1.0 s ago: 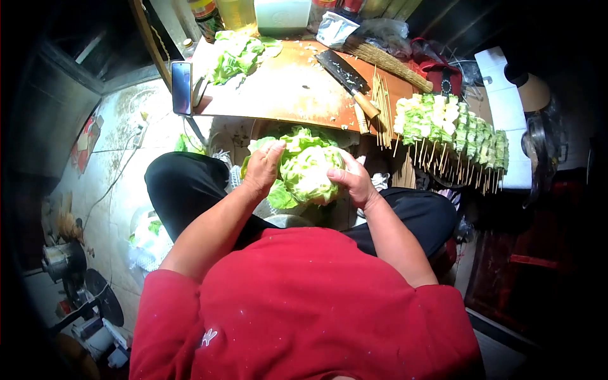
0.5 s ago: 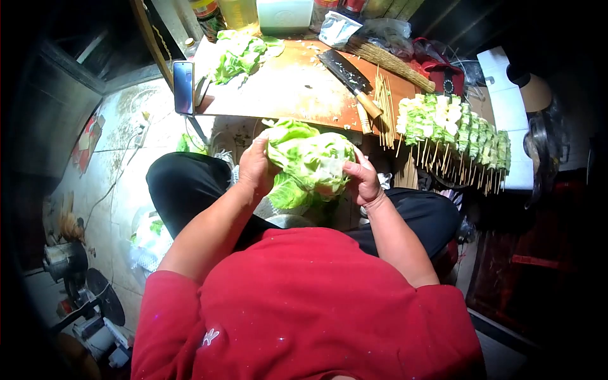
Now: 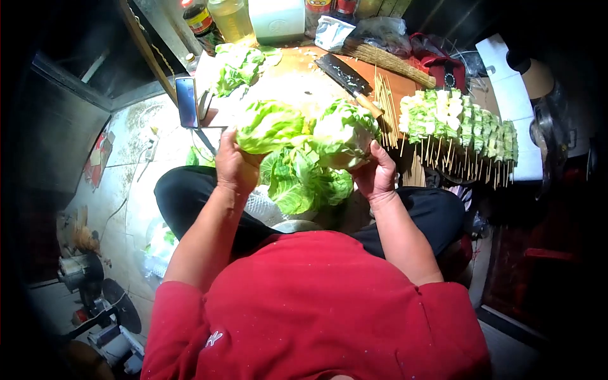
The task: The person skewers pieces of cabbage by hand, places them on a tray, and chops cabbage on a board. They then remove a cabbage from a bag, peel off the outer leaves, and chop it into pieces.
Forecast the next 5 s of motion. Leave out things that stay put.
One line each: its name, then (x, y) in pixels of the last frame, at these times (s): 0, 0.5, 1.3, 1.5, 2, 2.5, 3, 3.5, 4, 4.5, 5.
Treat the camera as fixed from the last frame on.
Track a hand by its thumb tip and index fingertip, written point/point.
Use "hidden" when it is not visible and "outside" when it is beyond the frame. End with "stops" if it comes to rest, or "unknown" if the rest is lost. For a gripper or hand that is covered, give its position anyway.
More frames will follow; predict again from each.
cabbage head: (344, 135) (347, 135) (339, 141) (338, 143) (331, 145) (318, 144) (311, 147) (308, 149) (310, 147) (305, 150) (263, 164)
large outer cabbage leaf: (270, 126) (162, 94) (161, 108) (158, 105) (146, 110) (142, 113) (136, 106) (133, 115) (156, 113) hidden hidden
left hand: (234, 124)/(256, 112) (143, 105)/(150, 97) (151, 113)/(149, 106) (150, 115)/(147, 105) (149, 121)/(143, 111) (147, 128)/(140, 119) (144, 131)/(134, 118) (141, 130)/(132, 119) (162, 130)/(155, 116) (279, 185)/(269, 144) (248, 184)/(246, 144)
right hand: (377, 141)/(355, 127) (375, 142)/(358, 134) (363, 146)/(349, 140) (363, 147)/(346, 138) (357, 147)/(339, 138) (342, 145)/(327, 137) (334, 147)/(320, 138) (331, 148)/(317, 140) (333, 148)/(321, 138) (328, 160)/(328, 129) (297, 195)/(299, 134)

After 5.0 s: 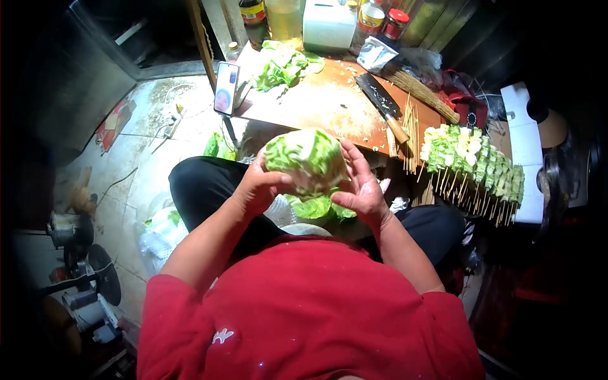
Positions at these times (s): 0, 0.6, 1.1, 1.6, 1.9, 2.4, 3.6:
cabbage head: (305, 162) (191, 78) (183, 86) (177, 82) (175, 81) (196, 83) (314, 168)
left hand: (289, 178)/(289, 140) (165, 89)/(193, 78) (167, 91)/(178, 89) (184, 90)/(156, 95) (188, 91)/(152, 91) (198, 96)/(181, 91) (314, 181)/(297, 148)
right hand: (333, 197)/(343, 142) (330, 190)/(327, 175) (328, 192)/(324, 181) (327, 195)/(325, 183) (326, 196)/(324, 184) (326, 194)/(324, 183) (332, 190)/(340, 163)

